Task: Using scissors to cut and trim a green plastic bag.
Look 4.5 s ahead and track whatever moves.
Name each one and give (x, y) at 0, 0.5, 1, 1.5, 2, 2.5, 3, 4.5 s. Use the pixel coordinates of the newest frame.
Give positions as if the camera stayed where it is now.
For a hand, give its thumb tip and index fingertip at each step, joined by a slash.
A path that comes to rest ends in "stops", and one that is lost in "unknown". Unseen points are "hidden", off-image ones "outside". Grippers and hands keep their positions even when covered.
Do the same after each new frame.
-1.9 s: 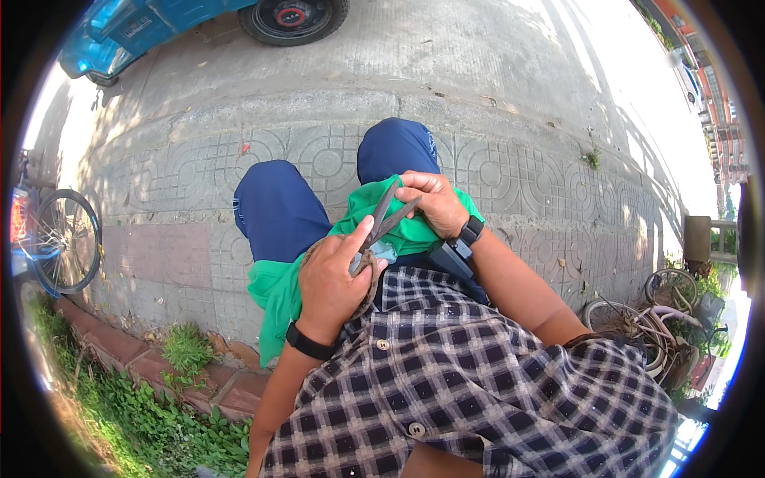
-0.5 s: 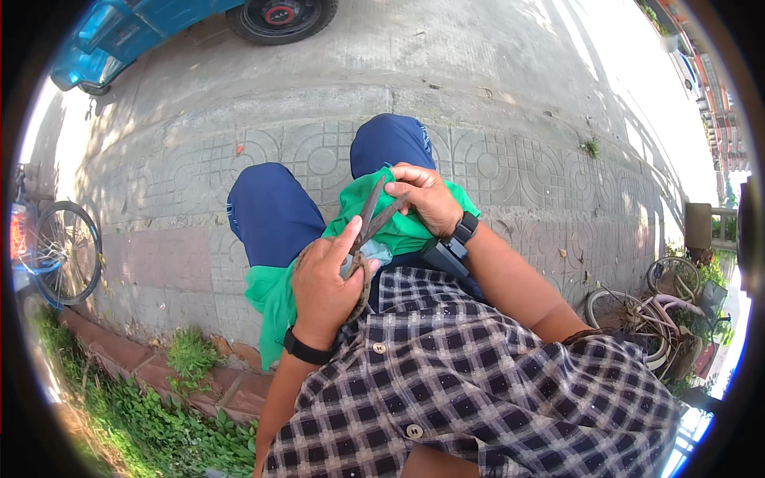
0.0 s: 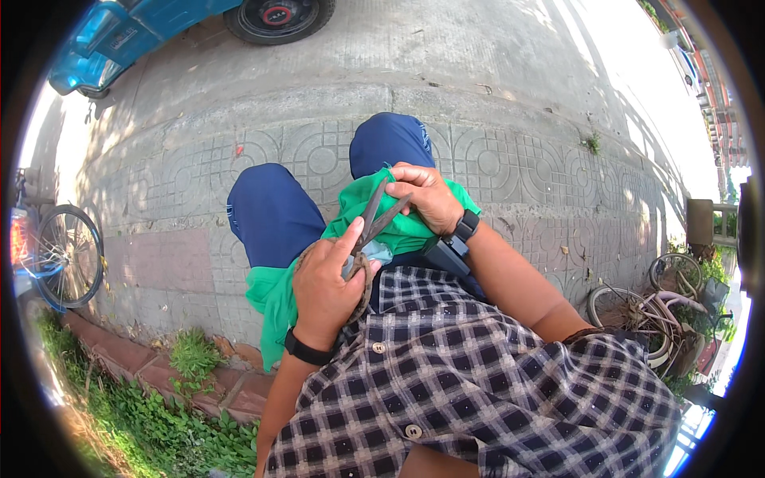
metal scissors: (360, 243) (360, 243) (360, 243) (361, 241) (343, 232) (358, 243) (360, 243) (344, 218)
green fabric-like bag: (386, 233) (386, 233) (386, 233) (386, 232) (380, 229) (386, 234) (387, 234) (282, 295)
left hand: (371, 266)/(360, 222) (370, 266)/(359, 222) (372, 266)/(359, 223) (375, 265)/(363, 220) (364, 253)/(340, 211) (370, 267)/(359, 222) (371, 267)/(360, 223) (353, 245)/(337, 203)
right hand: (388, 189)/(379, 185) (388, 189)/(380, 186) (388, 189)/(380, 186) (387, 190)/(380, 190) (382, 202)/(377, 199) (390, 190)/(380, 184) (391, 192)/(380, 186) (368, 246)/(352, 236)

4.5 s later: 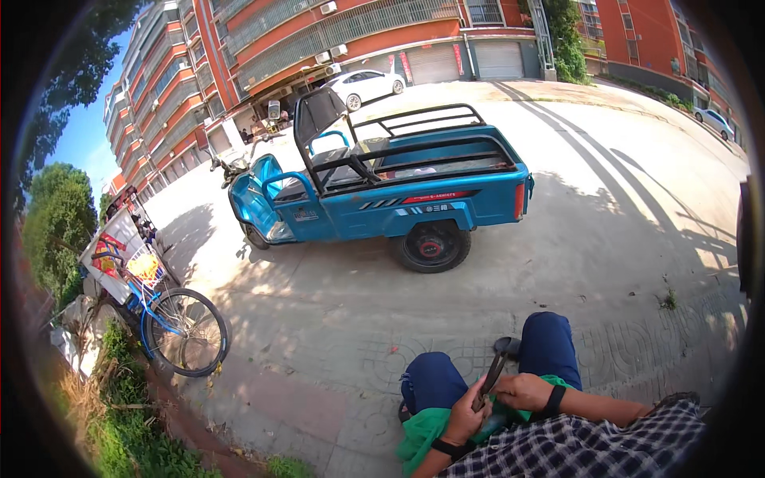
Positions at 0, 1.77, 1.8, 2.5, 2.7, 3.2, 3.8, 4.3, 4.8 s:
metal scissors: (488, 385) (502, 367) (503, 370) (494, 374) (497, 370) (508, 354) (498, 353) (500, 356) (505, 379)
green fabric-like bag: (436, 428) (531, 399) (529, 401) (515, 398) (515, 394) (524, 378) (513, 385) (515, 382) (525, 380)
left hand: (490, 402)/(485, 375) (511, 387)/(497, 351) (512, 388)/(500, 354) (507, 384)/(499, 365) (508, 379)/(501, 363) (519, 364)/(513, 347) (510, 361)/(502, 347) (512, 361)/(499, 347) (514, 395)/(503, 367)
right hand: (501, 398)/(491, 395) (556, 382)/(546, 372) (552, 386)/(544, 378) (533, 384)/(530, 379) (534, 379)/(533, 377) (541, 361)/(539, 358) (526, 371)/(521, 372) (524, 367)/(519, 364) (532, 358)/(531, 353)

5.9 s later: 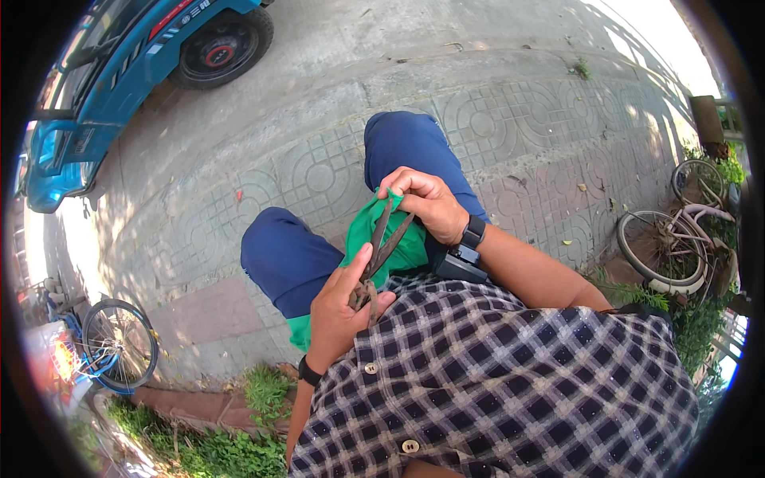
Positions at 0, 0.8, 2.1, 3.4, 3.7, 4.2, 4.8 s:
right hand: (393, 200)/(394, 201) (394, 202)/(393, 200) (397, 204)/(394, 203) (398, 208)/(399, 206) stops

